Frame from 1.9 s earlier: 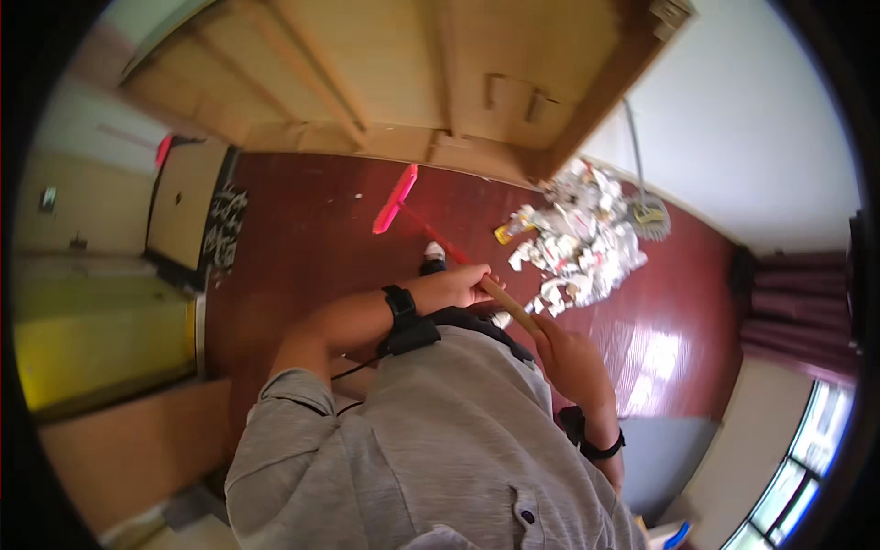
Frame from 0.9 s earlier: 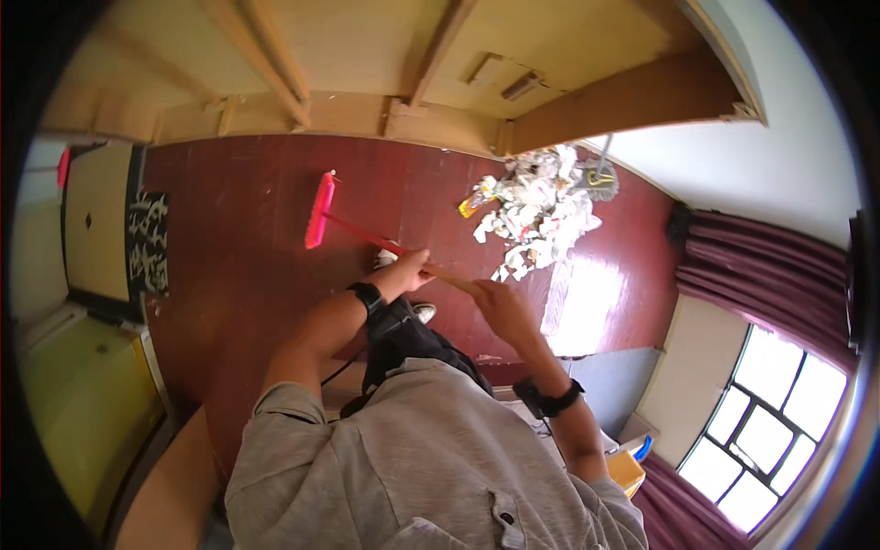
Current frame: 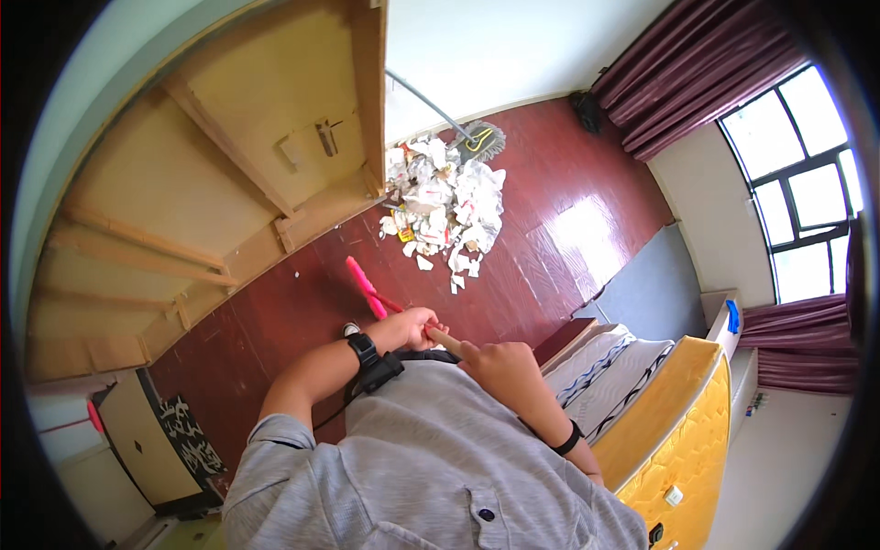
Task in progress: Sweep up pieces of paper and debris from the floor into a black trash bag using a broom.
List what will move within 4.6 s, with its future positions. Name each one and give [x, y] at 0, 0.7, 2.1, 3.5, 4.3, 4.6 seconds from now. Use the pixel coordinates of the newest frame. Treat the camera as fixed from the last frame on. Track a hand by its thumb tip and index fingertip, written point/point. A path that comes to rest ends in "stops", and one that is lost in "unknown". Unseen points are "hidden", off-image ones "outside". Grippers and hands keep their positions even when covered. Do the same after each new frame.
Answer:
pink broom with red handle: [396, 308] [457, 189] [528, 142] [493, 227] [441, 228] [434, 189]
left hand: [438, 323]/[441, 324] [485, 209]/[488, 210] [518, 172]/[514, 171] [481, 264]/[473, 268] [431, 273]/[427, 273] [432, 237]/[426, 244]
right hand: [465, 366]/[452, 332] [508, 189]/[505, 175] [522, 150]/[526, 146] [510, 280]/[492, 293] [433, 266]/[431, 273] [433, 263]/[428, 266]

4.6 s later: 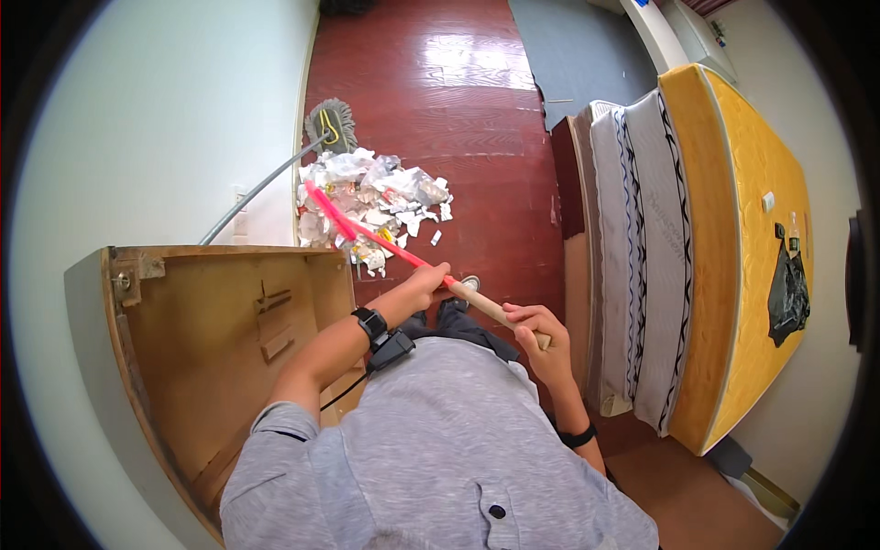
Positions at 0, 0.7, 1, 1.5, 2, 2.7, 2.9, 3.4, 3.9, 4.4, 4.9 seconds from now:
pink broom with red handle: [410, 257] [439, 237] [421, 248] [483, 168] [603, 21] [542, 69] [518, 61] [511, 56] [452, 15] outside outside
left hand: [447, 267]/[449, 275] [472, 251]/[472, 255] [438, 250]/[439, 256] [464, 186]/[471, 204] [463, 150]/[472, 148] [447, 70]/[449, 67] [430, 54]/[438, 38] outside outside outside outside
right hand: [516, 328]/[516, 334] [524, 288]/[518, 282] [531, 308]/[529, 305] [519, 204]/[528, 206] [604, 20]/[623, 43] [505, 47]/[514, 53] [486, 60]/[489, 64] [488, 42]/[493, 47] [441, 6]/[445, 12] outside outside

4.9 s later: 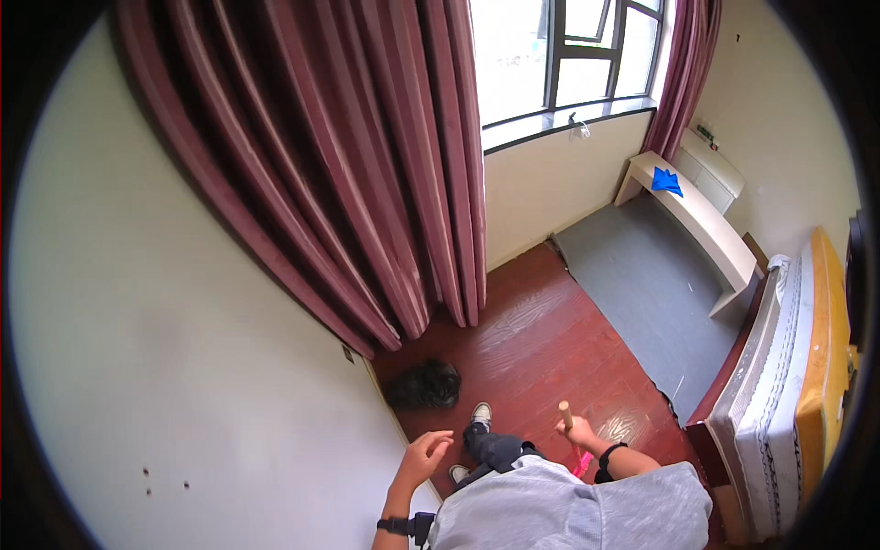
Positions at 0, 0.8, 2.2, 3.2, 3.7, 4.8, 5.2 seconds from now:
pink broom with red handle: [576, 448] [535, 348] [523, 328] [533, 321] [569, 276] [709, 334] [718, 353]
black plastic trash bag: [422, 386] [422, 386] [425, 362] [490, 282] [550, 252] [683, 278] [722, 294]
left hand: [447, 448]/[445, 433] [389, 405]/[383, 396] [425, 384]/[426, 386] [423, 285]/[433, 264] [523, 267]/[536, 269] [662, 242]/[658, 238] [713, 262]/[720, 265]
right hand: [557, 426]/[558, 429] [545, 335]/[542, 345] [558, 306]/[557, 317] [532, 313]/[531, 310] [559, 265]/[556, 256] [712, 334]/[715, 329] [725, 356]/[737, 362]

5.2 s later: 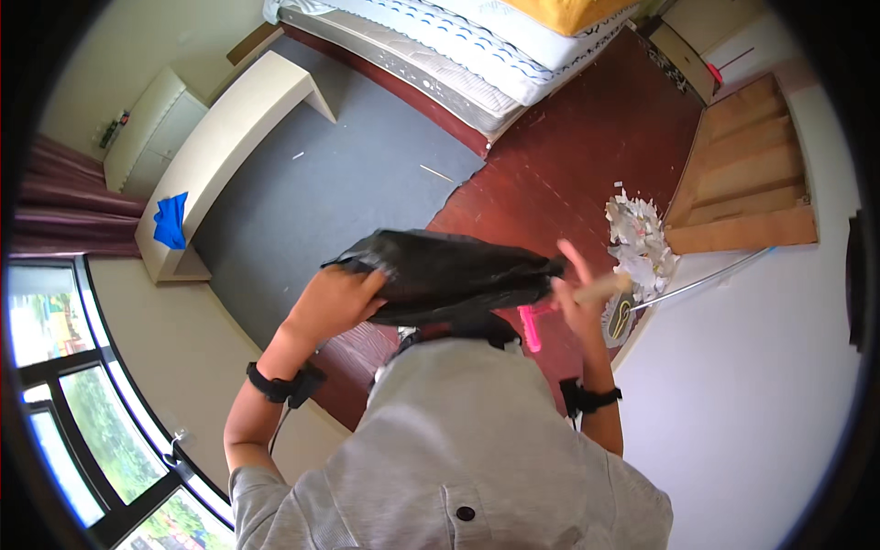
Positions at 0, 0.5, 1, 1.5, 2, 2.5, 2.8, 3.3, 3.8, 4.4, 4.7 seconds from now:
pink broom with red handle: [555, 304] [569, 204] [689, 194] [663, 181] [640, 221] [597, 223] [581, 232] [626, 237] [667, 223] [695, 211] [677, 202]
black plastic trash bag: [443, 275] [528, 189] [615, 137] [636, 136] [595, 139] [581, 158] [583, 156] [604, 136] [644, 141] [692, 141] [678, 147]
left hand: [380, 300]/[381, 277] [508, 215]/[515, 202] [538, 136]/[555, 130] [596, 102]/[609, 102] [590, 97]/[578, 99] [568, 141]/[557, 142] [560, 128]/[558, 131] [607, 129]/[592, 130] [643, 117]/[643, 128] [690, 128]/[684, 137] [648, 89]/[643, 100]
right hand: [559, 285]/[566, 251] [562, 193]/[556, 170] [673, 182]/[678, 162] [663, 183]/[666, 179] [644, 244]/[638, 238] [601, 249]/[587, 252] [580, 238]/[574, 238] [626, 249]/[617, 249] [659, 222]/[653, 227] [697, 242]/[693, 252] [690, 245]/[686, 251]

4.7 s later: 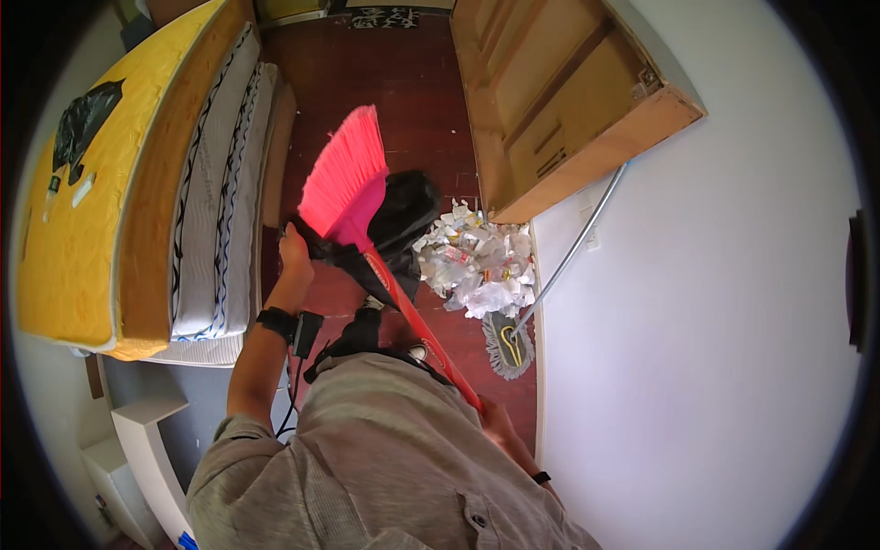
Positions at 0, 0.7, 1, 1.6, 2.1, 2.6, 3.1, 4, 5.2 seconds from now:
pink broom with red handle: [429, 340] [443, 306] [411, 326] [432, 335] [442, 351] [457, 375] [421, 347] [452, 319] [467, 299]
black plastic trash bag: [392, 224] [260, 228] [277, 257] [298, 312] [314, 376] [302, 325] [328, 274] [349, 228] [329, 208]
left hand: [289, 219]/[302, 226] [290, 227]/[286, 214] [284, 284]/[296, 280] [284, 359]/[294, 368] [293, 375]/[306, 381] [270, 303]/[274, 301] [283, 266]/[296, 271] [306, 225]/[313, 213] [373, 208]/[373, 200]
right hand: [471, 403]/[474, 401] [479, 372]/[490, 385] [473, 379]/[481, 382] [498, 348]/[510, 346] [506, 360]/[523, 357] [504, 401]/[520, 394] [455, 397]/[463, 398] [461, 377]/[469, 387] [513, 359]/[521, 372]

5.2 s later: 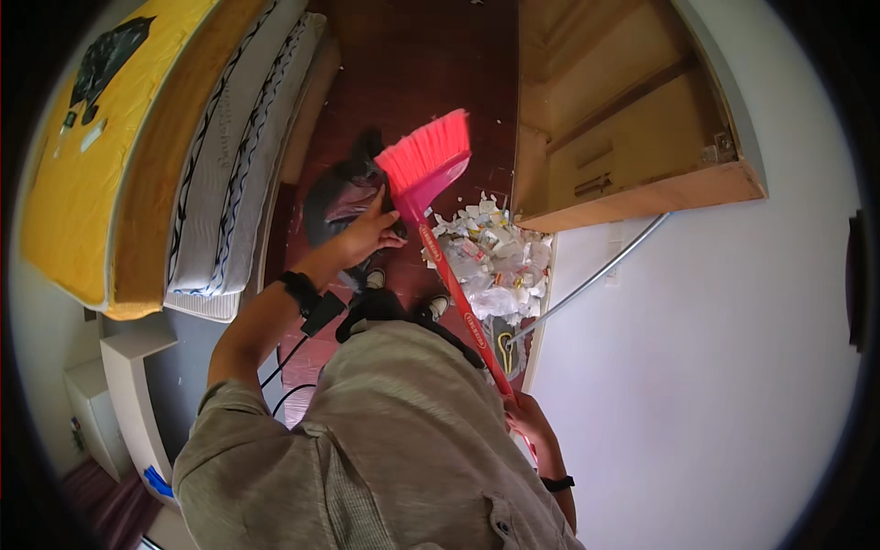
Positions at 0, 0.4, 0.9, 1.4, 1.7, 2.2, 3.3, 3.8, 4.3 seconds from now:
pink broom with red handle: [472, 324] [502, 305] [511, 334] [474, 346] [475, 344] [486, 376] [404, 350] [414, 360] [387, 361]
black plastic trash bag: [346, 199] [360, 184] [398, 209] [373, 185] [388, 200] [375, 238] [358, 247] stops
left hand: [394, 211]/[396, 198] [358, 203]/[374, 191] [351, 181]/[346, 154] [385, 182]/[395, 178] [387, 223]/[396, 224] [325, 224]/[334, 219] [353, 274]/[356, 284] [357, 286]/[357, 292] [352, 276]/[352, 286]
right hand: [500, 397]/[504, 411] [524, 363]/[529, 375] [537, 370]/[552, 375] [490, 388]/[497, 395] [489, 387]/[491, 405] [494, 389]/[498, 390] [406, 363]/[402, 371] [419, 383]/[406, 387] [391, 366]/[389, 375]

